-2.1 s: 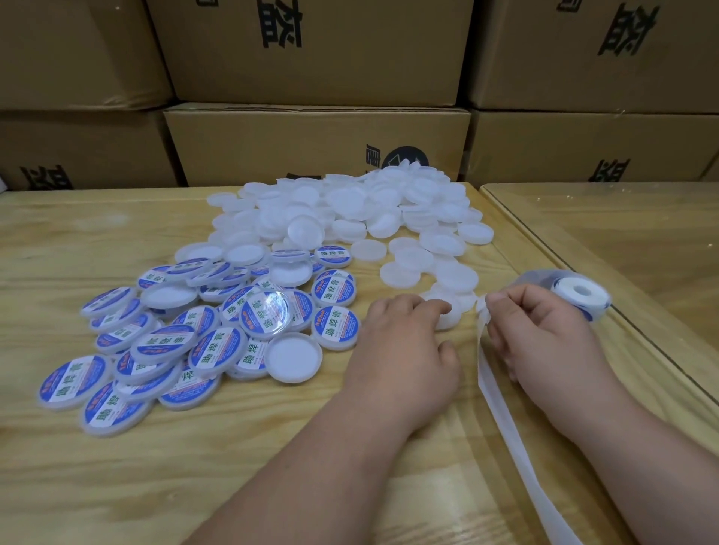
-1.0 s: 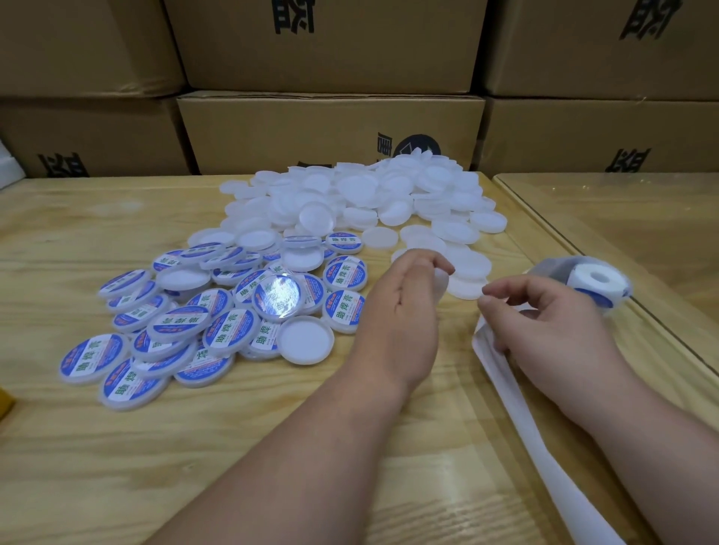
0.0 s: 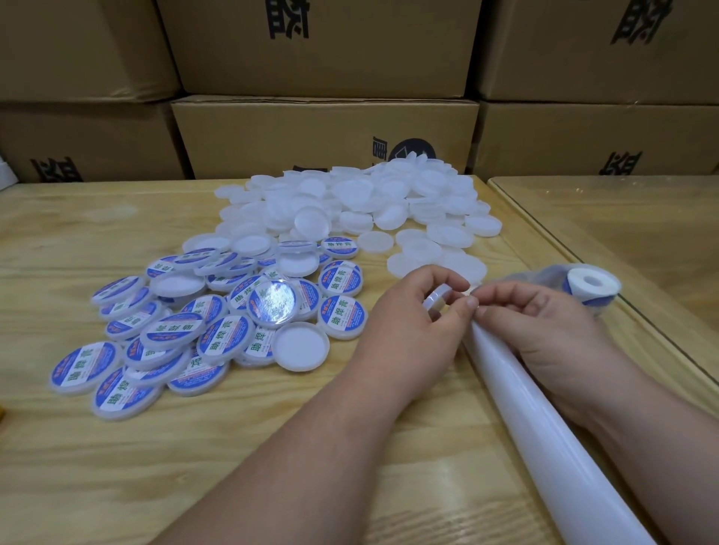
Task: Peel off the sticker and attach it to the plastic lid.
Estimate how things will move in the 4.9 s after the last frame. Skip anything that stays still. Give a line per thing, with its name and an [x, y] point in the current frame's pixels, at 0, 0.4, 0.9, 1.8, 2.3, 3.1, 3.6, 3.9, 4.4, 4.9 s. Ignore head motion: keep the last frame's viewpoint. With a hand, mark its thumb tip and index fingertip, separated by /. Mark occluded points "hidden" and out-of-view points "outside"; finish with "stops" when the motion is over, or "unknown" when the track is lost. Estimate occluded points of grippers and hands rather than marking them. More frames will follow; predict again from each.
white plastic lid: [437, 298] [437, 299] [423, 292] [427, 296] [388, 279] [424, 302] [424, 288] [435, 293] [443, 295] [423, 285]
round blue sticker: hidden hidden hidden [457, 295] [434, 280] [483, 262] [446, 294] [441, 293] [449, 295] [424, 284]
left hand: [476, 295]/[471, 288] [466, 296]/[469, 288] [448, 283]/[460, 279] [445, 293]/[461, 284] [413, 276]/[427, 252] [415, 276]/[444, 248] [408, 263]/[444, 257] [427, 283]/[456, 265] [443, 248]/[466, 262] [439, 276]/[442, 257]
right hand: [468, 310]/[463, 303] [461, 320]/[466, 310] [460, 317]/[470, 333] [488, 319]/[470, 291] [506, 315]/[487, 298] [494, 279]/[495, 278] [489, 304]/[467, 315] [488, 304]/[457, 315] [487, 303]/[451, 312] [487, 301]/[438, 305]

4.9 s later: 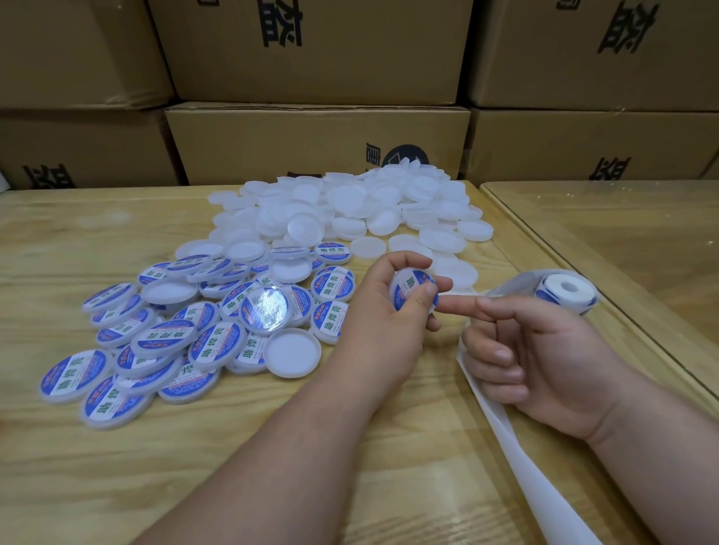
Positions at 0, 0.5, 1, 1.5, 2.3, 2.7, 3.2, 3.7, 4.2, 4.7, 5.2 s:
white plastic lid: [413, 291] [408, 288] [359, 272] [302, 282] [314, 292] stops
round blue sticker: [415, 290] [410, 288] [361, 271] hidden hidden hidden hidden hidden hidden hidden hidden
white plastic lid: hidden hidden hidden hidden hidden hidden hidden [454, 329] [456, 335] [430, 317] [436, 313]
left hand: [430, 281]/[431, 263] [430, 283]/[424, 252] [347, 238]/[408, 259] [334, 255]/[349, 255] [490, 321]/[460, 248] [495, 296]/[476, 256] [486, 346]/[481, 285] [439, 331]/[418, 287] [471, 335]/[442, 295] [453, 309]/[441, 318] [469, 302]/[463, 281]
right hand: [476, 307]/[428, 310] [485, 306]/[420, 304] [482, 313]/[462, 294] [478, 312]/[460, 289] [486, 297]/[490, 330] [492, 305]/[501, 332] [489, 296]/[508, 332] [480, 335]/[497, 333] [499, 322]/[507, 345] [501, 310]/[512, 327] [474, 319]/[480, 328]

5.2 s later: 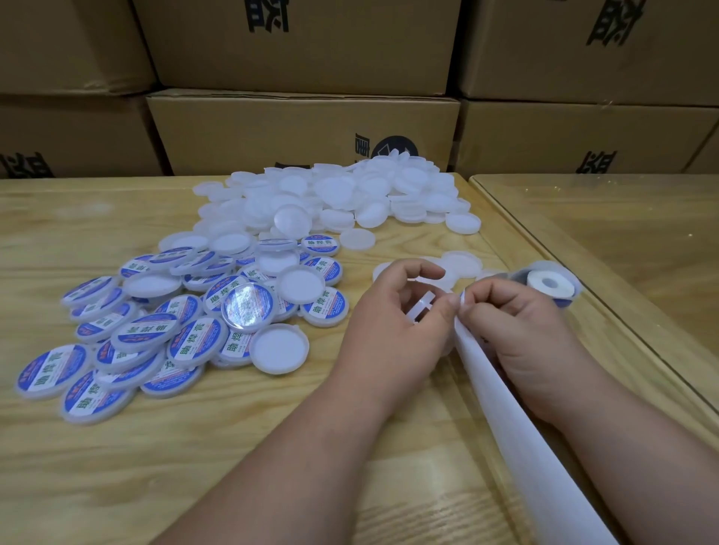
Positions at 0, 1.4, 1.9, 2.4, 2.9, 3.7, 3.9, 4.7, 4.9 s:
white plastic lid: [420, 306] [384, 291] [386, 292] [387, 291] [393, 286] [406, 298] [410, 298] [396, 285] [390, 283]
round blue sticker: hidden [424, 298] [436, 288] [447, 276] [442, 277] [409, 298] [414, 298] [397, 285] [391, 283]
left hand: [454, 295]/[448, 273] [398, 293]/[422, 274] [405, 294]/[426, 267] [408, 286]/[424, 264] [368, 250]/[405, 247] [398, 274]/[422, 265] [394, 247]/[424, 262] [407, 272]/[412, 237] [411, 280]/[413, 240]
right hand: [458, 311]/[463, 320] [484, 306]/[496, 322] [464, 299]/[455, 284] [463, 287]/[466, 286] [489, 273]/[456, 292] [486, 284]/[422, 310] [483, 283]/[425, 313] [496, 277]/[415, 294] [502, 273]/[423, 282]

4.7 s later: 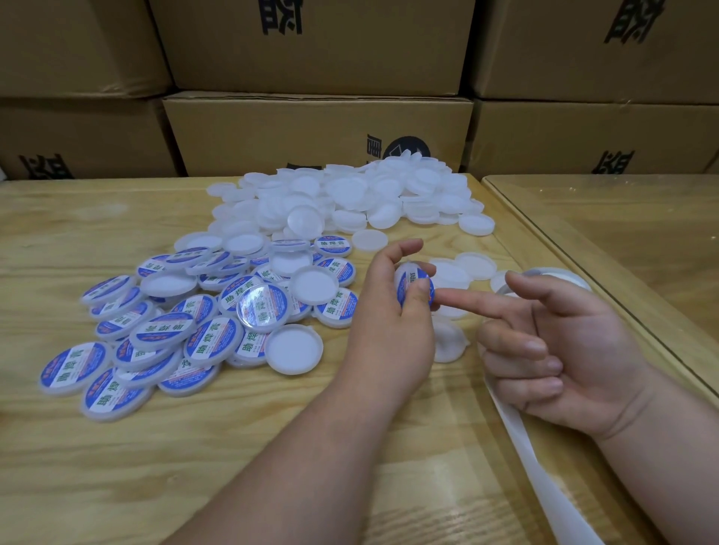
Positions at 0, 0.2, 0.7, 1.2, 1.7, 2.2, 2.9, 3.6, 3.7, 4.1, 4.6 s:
sticker roll with white backing strip: [561, 282] [561, 282] [562, 283] [562, 286] [562, 285] [564, 286] [562, 286] [559, 286] [558, 287] [569, 287] [544, 280]
white plastic lid: [412, 287] [406, 285] [390, 260] [317, 253] [304, 266] stops
round blue sticker: [413, 287] [407, 285] [390, 260] [317, 251] [304, 265] stops
white plastic lid: [446, 340] [446, 340] [446, 340] [446, 340] [446, 340] [451, 338] [452, 329] [441, 310] [449, 309] [466, 330] [461, 325]
left hand: [422, 274]/[428, 238] [427, 281]/[430, 241] [367, 250]/[398, 263] [306, 260]/[339, 253] [416, 279]/[431, 262] [481, 340]/[433, 285] [476, 336]/[461, 336] [477, 279]/[469, 290] [499, 294]/[476, 276] [494, 328]/[509, 310] [491, 320]/[498, 311]
right hand: [517, 279]/[431, 296] [523, 275]/[439, 284] [490, 306]/[473, 301] [489, 303]/[472, 293] [474, 299]/[485, 315] [481, 311]/[488, 301] [489, 316]/[492, 329] [516, 329]/[517, 343] [509, 330]/[506, 342] [498, 307]/[493, 297] [486, 298]/[474, 328]

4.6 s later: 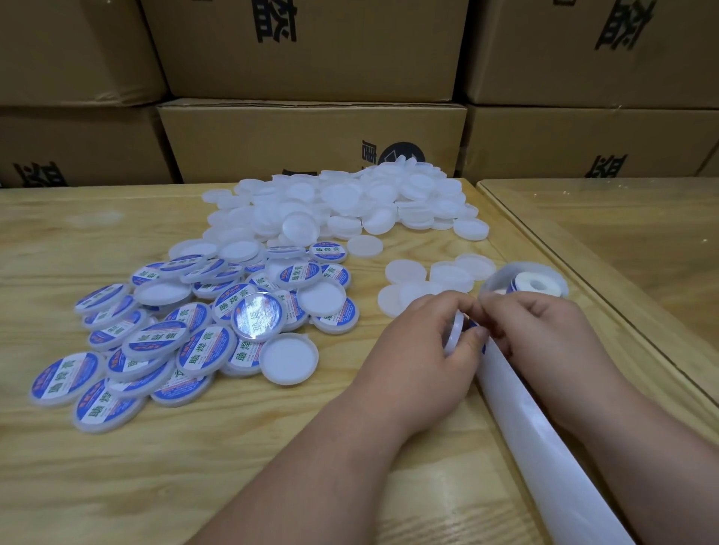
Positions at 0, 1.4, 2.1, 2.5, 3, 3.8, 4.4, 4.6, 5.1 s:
sticker roll with white backing strip: [536, 287] [537, 286] [537, 286] [538, 270] [529, 277] [534, 287] stops
white plastic lid: [454, 333] [441, 321] [384, 291] [410, 301] [420, 300] [435, 306] [430, 302] [423, 295] [407, 288]
round blue sticker: [476, 331] [473, 313] [429, 287] [459, 306] [478, 278] [444, 310] [441, 308] [431, 297] [408, 288]
left hand: [485, 326]/[492, 318] [482, 319]/[482, 301] [409, 292]/[430, 276] [436, 302]/[460, 296] [410, 273]/[432, 267] [435, 275]/[452, 269] [441, 272]/[459, 261] [427, 270]/[443, 251] [434, 287]/[420, 249]
right hand: [480, 305]/[469, 335] [475, 318]/[462, 322] [498, 322]/[510, 343] [472, 305]/[469, 293] [501, 285]/[505, 305] [499, 314]/[440, 319] [505, 315]/[444, 318] [502, 306]/[440, 309] [482, 316]/[449, 265]

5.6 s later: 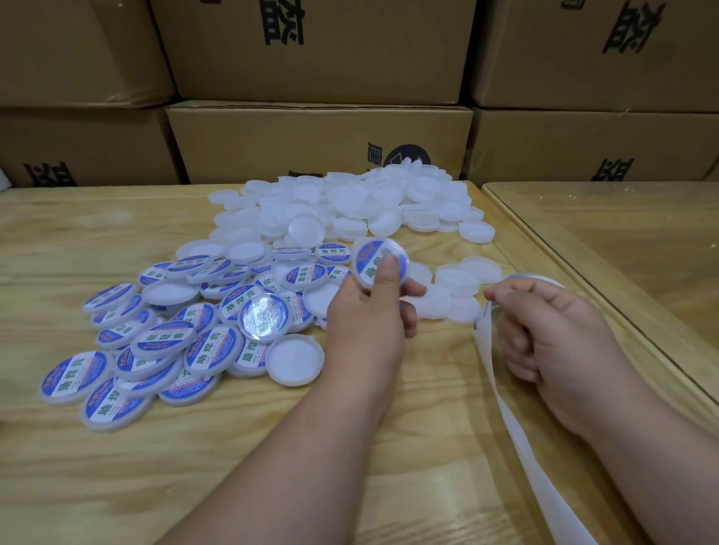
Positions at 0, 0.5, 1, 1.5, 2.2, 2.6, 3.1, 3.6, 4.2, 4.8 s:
white plastic lid: [380, 264] [354, 307] [328, 352] stops
round blue sticker: [380, 263] [354, 306] [328, 350] stops
white plastic lid: [430, 301] [430, 301] [430, 301] [430, 301] [451, 326] [453, 325] [444, 323] [424, 304] [432, 313] [431, 315]
left hand: [385, 253]/[409, 276] [323, 254]/[353, 252] [454, 313]/[474, 276] [458, 342]/[447, 295] [470, 345]/[473, 309] [471, 346]/[468, 300] [460, 332]/[463, 285] [442, 292]/[440, 278] [476, 305]/[461, 295] [456, 310]/[461, 296]
right hand: [491, 293]/[486, 300] [491, 291]/[487, 304] [500, 288]/[526, 323] [495, 302]/[488, 298] [497, 320]/[504, 342] [497, 321]/[504, 341] [496, 320]/[506, 341] [486, 313]/[479, 309] [475, 324]/[459, 316] [481, 330]/[468, 316]

